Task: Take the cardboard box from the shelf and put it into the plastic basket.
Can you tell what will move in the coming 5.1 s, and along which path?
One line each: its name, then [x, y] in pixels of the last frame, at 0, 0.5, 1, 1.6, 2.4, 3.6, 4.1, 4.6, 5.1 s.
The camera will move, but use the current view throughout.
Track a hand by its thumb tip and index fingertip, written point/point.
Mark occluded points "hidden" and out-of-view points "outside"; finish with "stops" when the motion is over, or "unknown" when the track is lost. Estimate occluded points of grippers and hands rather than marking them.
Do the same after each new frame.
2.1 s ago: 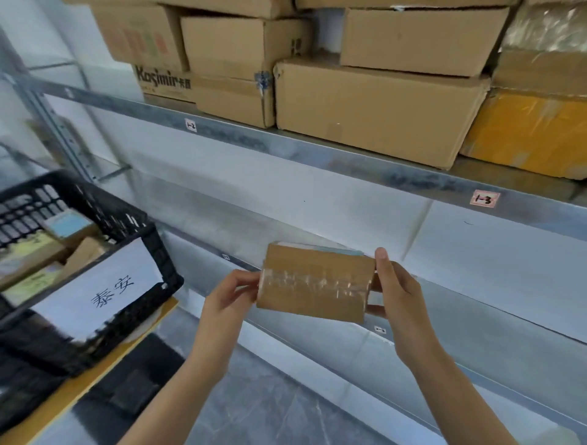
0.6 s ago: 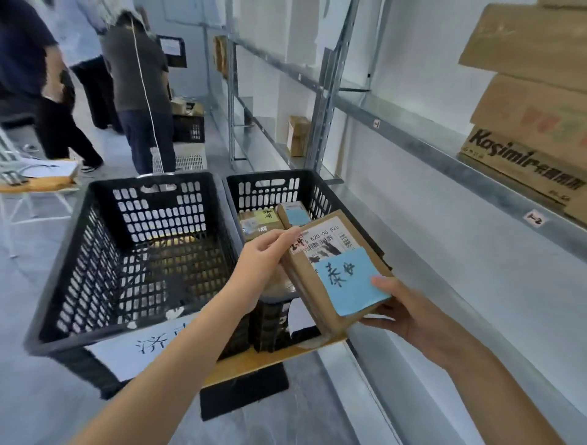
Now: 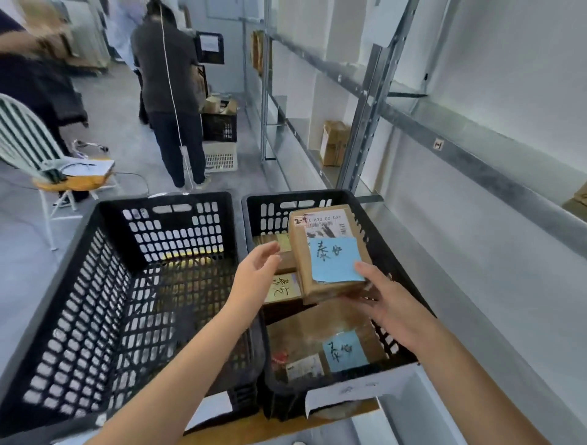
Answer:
small taped cardboard box with blue note: [328, 252] [284, 234] [270, 236] stops
left hand: [278, 254]/[280, 241] [278, 234]/[271, 218] [278, 239]/[269, 221] [304, 243]/[300, 217] outside unknown
right hand: [354, 270]/[343, 268] [299, 235]/[295, 243] [283, 238]/[286, 251] [326, 245]/[332, 224] outside unknown

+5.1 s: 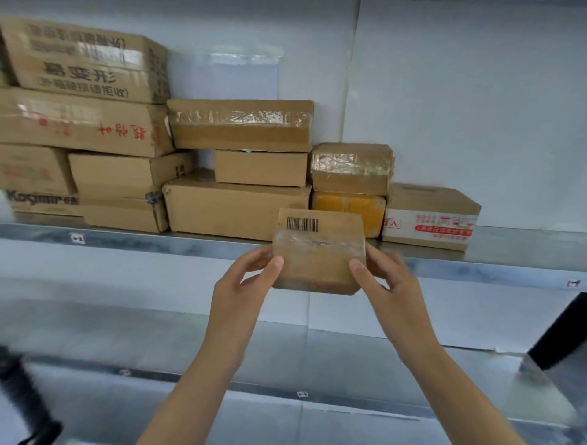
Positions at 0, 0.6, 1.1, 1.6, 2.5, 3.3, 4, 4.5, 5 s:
small cardboard box with pink note: [319, 250] [303, 281] [300, 288] [230, 296] outside outside outside outside outside
left hand: [281, 257]/[277, 248] [244, 288]/[254, 291] [264, 293]/[256, 307] [191, 306]/[186, 313] outside outside outside outside outside
right hand: [352, 260]/[353, 238] [362, 261]/[335, 263] [331, 286]/[339, 281] [251, 299]/[270, 275] outside outside outside outside outside

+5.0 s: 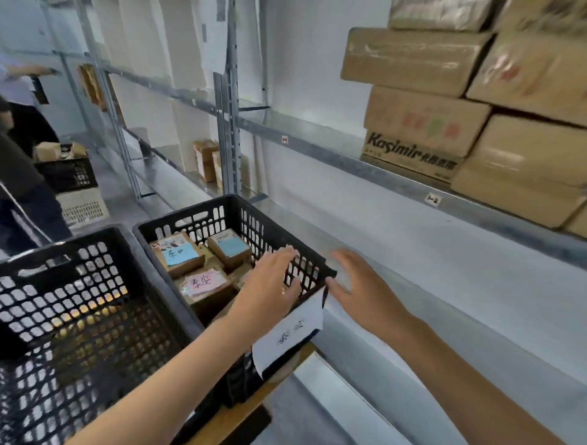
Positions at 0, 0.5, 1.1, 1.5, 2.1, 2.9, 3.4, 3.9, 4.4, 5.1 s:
cardboard box with red-printed white tape and blue note: outside outside outside outside outside outside outside outside outside [548, 302]
left hand: [299, 274]/[296, 244] outside/[586, 259] outside outside outside unknown
right hand: [329, 277]/[328, 254] outside outside unknown

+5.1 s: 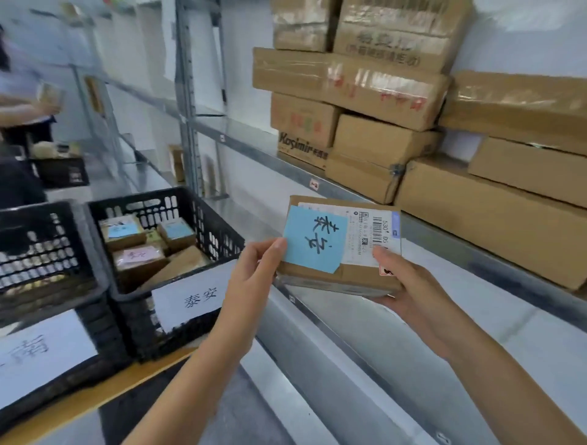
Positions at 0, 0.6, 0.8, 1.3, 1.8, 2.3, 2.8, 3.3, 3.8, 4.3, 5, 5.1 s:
cardboard box with red-printed white tape and blue note: [339, 246] [161, 220] [151, 222] [177, 199] [173, 214] [157, 215] stops
left hand: [281, 243]/[286, 243] [78, 241]/[87, 226] [60, 239]/[63, 224] [98, 214]/[97, 205] [112, 196]/[112, 193] [118, 194]/[117, 191] [136, 202]/[133, 197] [137, 194]/[133, 182] [191, 203]/[196, 179] [345, 218]/[360, 183] outside outside
right hand: [373, 252]/[358, 244] [174, 213]/[176, 219] [159, 216]/[165, 222] [185, 190]/[186, 196] [171, 209]/[182, 221] [147, 215]/[159, 229] [166, 230]/[172, 237] [166, 198]/[175, 189] [215, 205]/[234, 184] [387, 225]/[422, 198] outside outside

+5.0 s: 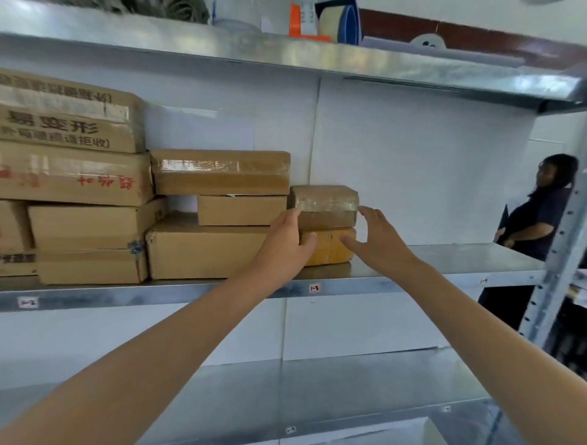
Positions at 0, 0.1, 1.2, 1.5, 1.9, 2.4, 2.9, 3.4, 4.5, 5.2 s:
small taped cardboard box with green note: [324, 207] [325, 207] [362, 253] [335, 311] [275, 319] [228, 351] [184, 385] [149, 381] outside outside
left hand: [314, 230]/[302, 205] [319, 226]/[306, 206] [325, 267]/[323, 264] [299, 315]/[289, 330] [235, 341]/[234, 317] [166, 373]/[171, 387] [127, 401]/[131, 401] [97, 404]/[77, 395] outside outside
right hand: [341, 236]/[356, 208] [344, 231]/[365, 203] [411, 247]/[407, 263] [372, 309]/[374, 307] [325, 307]/[311, 310] [276, 322]/[263, 331] [223, 361]/[225, 355] [181, 362]/[184, 357] outside outside

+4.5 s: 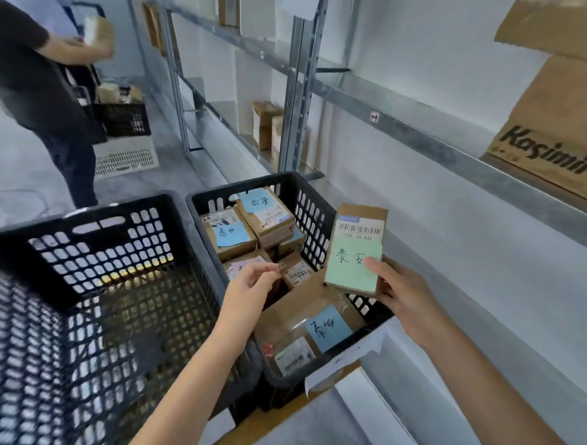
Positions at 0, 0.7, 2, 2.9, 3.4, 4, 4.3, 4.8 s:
small taped cardboard box with green note: [356, 250] [313, 240] [296, 262] [296, 262] hidden hidden hidden hidden
left hand: [272, 269]/[280, 266] [250, 242]/[257, 236] [283, 236]/[279, 222] outside outside outside outside unknown
right hand: [368, 263]/[362, 253] [319, 248]/[325, 236] [334, 238]/[334, 222] outside unknown

